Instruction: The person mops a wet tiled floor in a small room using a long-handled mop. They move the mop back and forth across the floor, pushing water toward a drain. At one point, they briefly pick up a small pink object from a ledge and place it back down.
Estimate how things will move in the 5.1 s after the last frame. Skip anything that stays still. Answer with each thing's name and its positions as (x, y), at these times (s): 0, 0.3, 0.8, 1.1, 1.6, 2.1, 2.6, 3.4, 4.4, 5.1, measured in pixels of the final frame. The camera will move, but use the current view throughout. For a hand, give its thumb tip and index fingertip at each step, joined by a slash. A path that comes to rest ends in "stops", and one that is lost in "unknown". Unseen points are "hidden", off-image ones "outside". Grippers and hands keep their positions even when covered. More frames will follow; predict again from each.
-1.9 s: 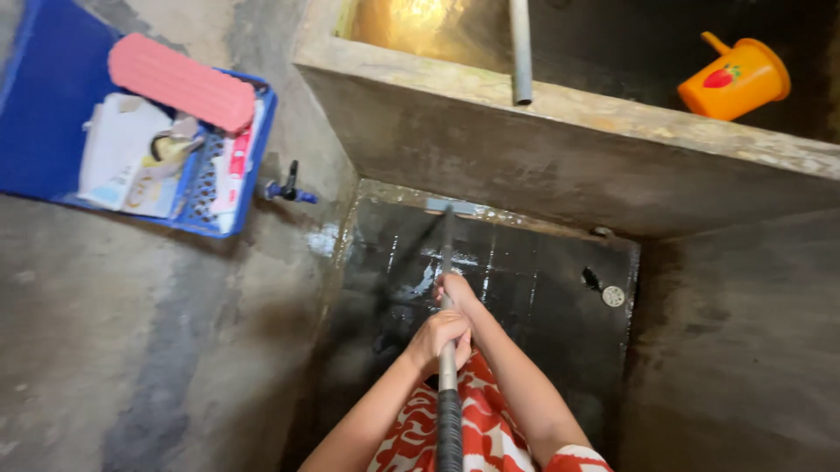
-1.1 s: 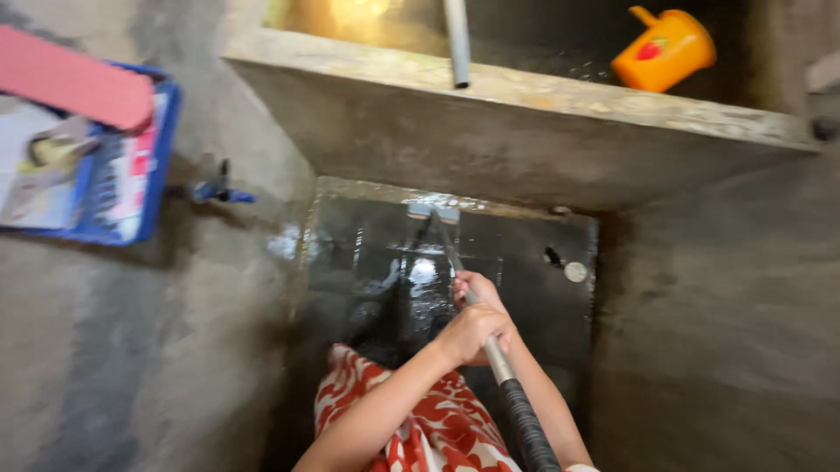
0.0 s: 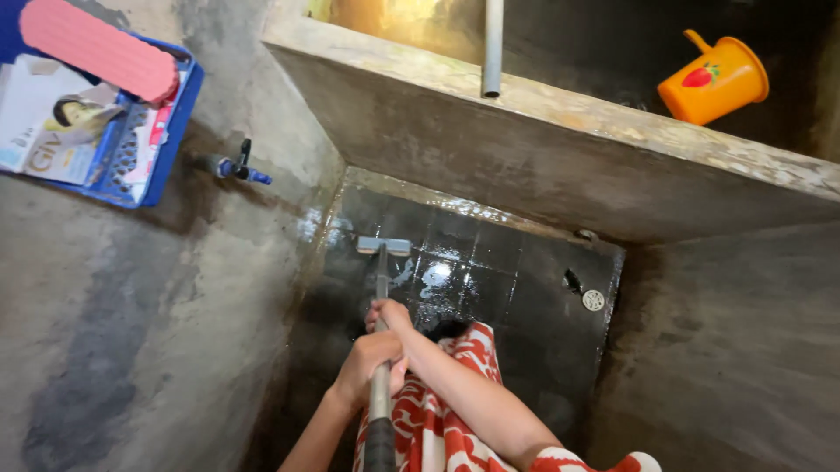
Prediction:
long-handled floor brush mop: (381, 325) (433, 334) (470, 327) (390, 325) (344, 322) (501, 361) (548, 358) (539, 344) (551, 377) (528, 387)
left hand: (402, 368)/(396, 367) (454, 380)/(449, 382) (473, 357)/(468, 364) (401, 360)/(385, 368) (349, 359)/(331, 367) (522, 409)/(502, 409) (570, 406)/(559, 411) (561, 385)/(548, 386) (588, 436)/(564, 430) (558, 425)/(545, 421)
right hand: (377, 300)/(376, 302) (430, 308)/(429, 303) (477, 302)/(475, 300) (399, 294)/(398, 293) (350, 291)/(353, 290) (500, 331)/(503, 332) (545, 323)/(550, 325) (546, 312)/(541, 323) (546, 338)/(550, 350) (518, 339)/(523, 356)

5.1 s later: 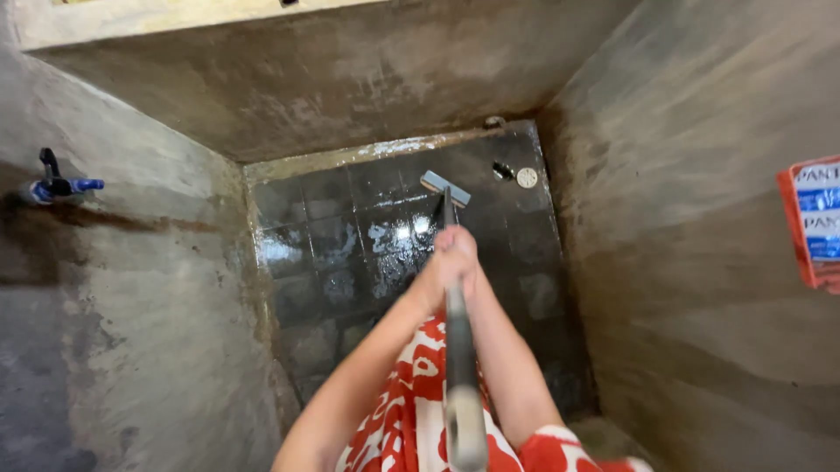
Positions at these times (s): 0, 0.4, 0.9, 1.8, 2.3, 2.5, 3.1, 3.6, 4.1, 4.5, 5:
long-handled floor brush mop: (453, 269) (423, 297) (468, 218) (580, 22) (571, 32) (551, 57) (450, 202) (444, 254) (462, 259) (478, 257) (461, 247)
white bottle with pink pump: hidden hidden hidden outside outside outside (600, 25) (507, 148) (474, 159) (468, 146) (508, 124)
left hand: (474, 279)/(464, 283) (440, 333)/(431, 339) (493, 240)/(485, 237) (597, 28)/(590, 33) (591, 36)/(584, 42) (564, 61)/(568, 59) (477, 186)/(489, 151) (448, 289)/(455, 280) (476, 293)/(481, 284) (493, 293)/(498, 284) (469, 281)/(477, 275)
right hand: (438, 236)/(448, 248) (424, 267)/(421, 266) (465, 201)/(458, 202) outside outside outside (522, 116)/(550, 79) (476, 172)/(472, 144) (446, 171)/(439, 156) (442, 178)/(435, 156) (500, 134)/(506, 110)

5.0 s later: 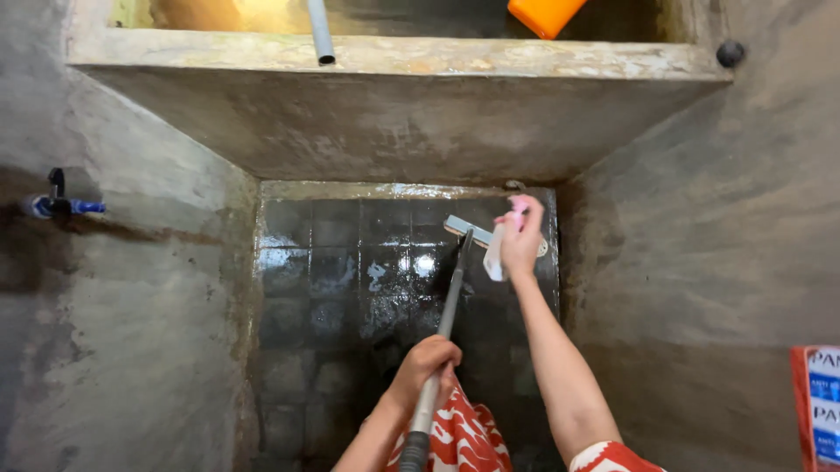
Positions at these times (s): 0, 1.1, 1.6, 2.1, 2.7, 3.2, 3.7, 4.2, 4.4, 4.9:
long-handled floor brush mop: (444, 333) (372, 302) (263, 324) (126, 320) (253, 294) (338, 322) (238, 344) (393, 319) (418, 304) (480, 192)
white bottle with pink pump: (501, 244) (426, 255) (369, 264) (364, 267) (381, 262) (421, 259) (401, 257) (438, 245) (468, 217) (619, 141)
left hand: (445, 370)/(454, 368) (393, 275)/(395, 291) (269, 330)/(278, 330) (103, 305)/(152, 315) (278, 291)/(276, 298) (341, 322)/(357, 327) (237, 347)/(257, 361) (406, 313)/(402, 335) (444, 298)/(441, 310) (510, 188)/(517, 193)
right hand: (506, 216)/(515, 195) (409, 238)/(407, 213) (352, 247)/(351, 221) (342, 247)/(342, 222) (361, 244)/(361, 219) (398, 243)/(391, 218) (379, 249)/(368, 223) (429, 221)/(432, 192) (475, 193)/(485, 164) (644, 117)/(672, 89)

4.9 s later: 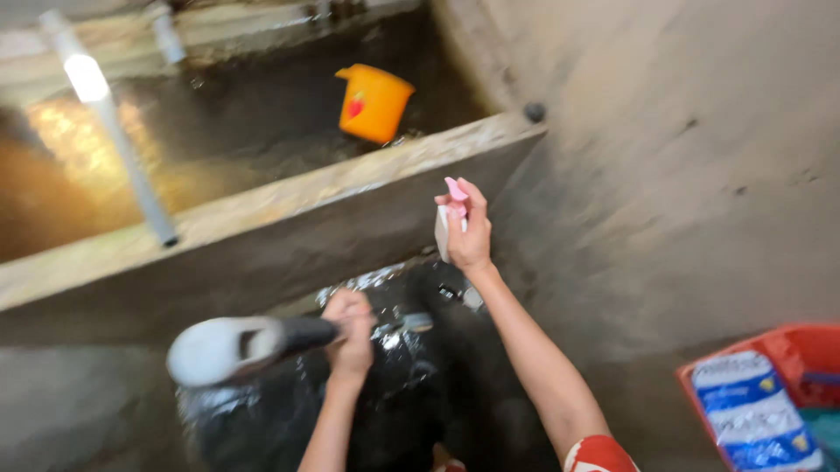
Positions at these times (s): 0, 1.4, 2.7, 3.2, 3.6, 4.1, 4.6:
long-handled floor brush mop: (335, 330) (359, 311) outside outside outside outside outside
white bottle with pink pump: (448, 226) (456, 85) stops
left hand: (363, 312)/(371, 314) (359, 299)/(367, 305) outside outside outside outside outside
right hand: (451, 207)/(459, 179) (504, 127)/(543, 102) (335, 457)/(329, 463) (331, 449)/(319, 464) (324, 429)/(317, 434) (310, 447)/(310, 453) (297, 429)/(295, 434)

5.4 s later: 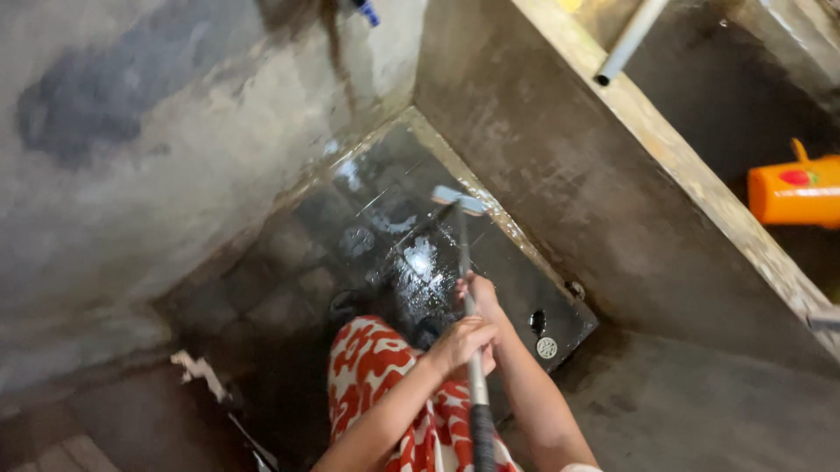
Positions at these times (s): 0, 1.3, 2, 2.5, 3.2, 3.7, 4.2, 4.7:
long-handled floor brush mop: (470, 312) (298, 322) (233, 345) (249, 416) outside outside outside outside
worn painted wooden door: (105, 439) (105, 439) (105, 439) (105, 439) (105, 439) (37, 459) (82, 442) outside
left hand: (491, 349)/(494, 343) (309, 345)/(290, 351) (146, 360)/(155, 369) (178, 413)/(190, 424) outside outside outside (268, 463)/(278, 467)
right hand: (468, 271)/(462, 276) (291, 297)/(293, 307) (253, 316)/(258, 323) (278, 387)/(286, 378) outside/(211, 467) outside outside (303, 442)/(302, 449)

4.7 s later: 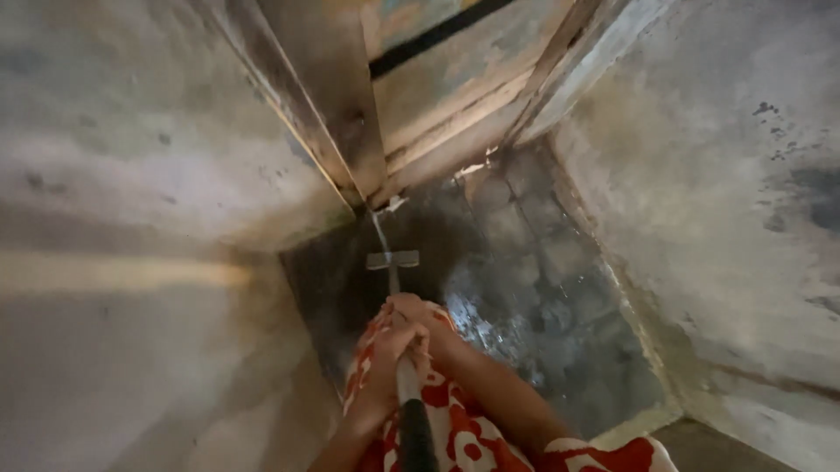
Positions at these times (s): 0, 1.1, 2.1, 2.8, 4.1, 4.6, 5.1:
long-handled floor brush mop: (400, 328) (396, 293) (496, 280) (505, 213) (513, 225) (554, 248) (611, 308)
left hand: (430, 328)/(429, 337) (421, 296)/(414, 308) (535, 315)/(535, 316) (542, 240)/(532, 242) (561, 255)/(555, 257) (601, 286)/(591, 286) (656, 368)/(651, 365)
right hand: (401, 295)/(397, 299) (378, 272)/(378, 258) (475, 255)/(472, 256) (505, 188)/(504, 182) (509, 202)/(508, 200) (541, 215)/(540, 213) (601, 255)/(604, 257)

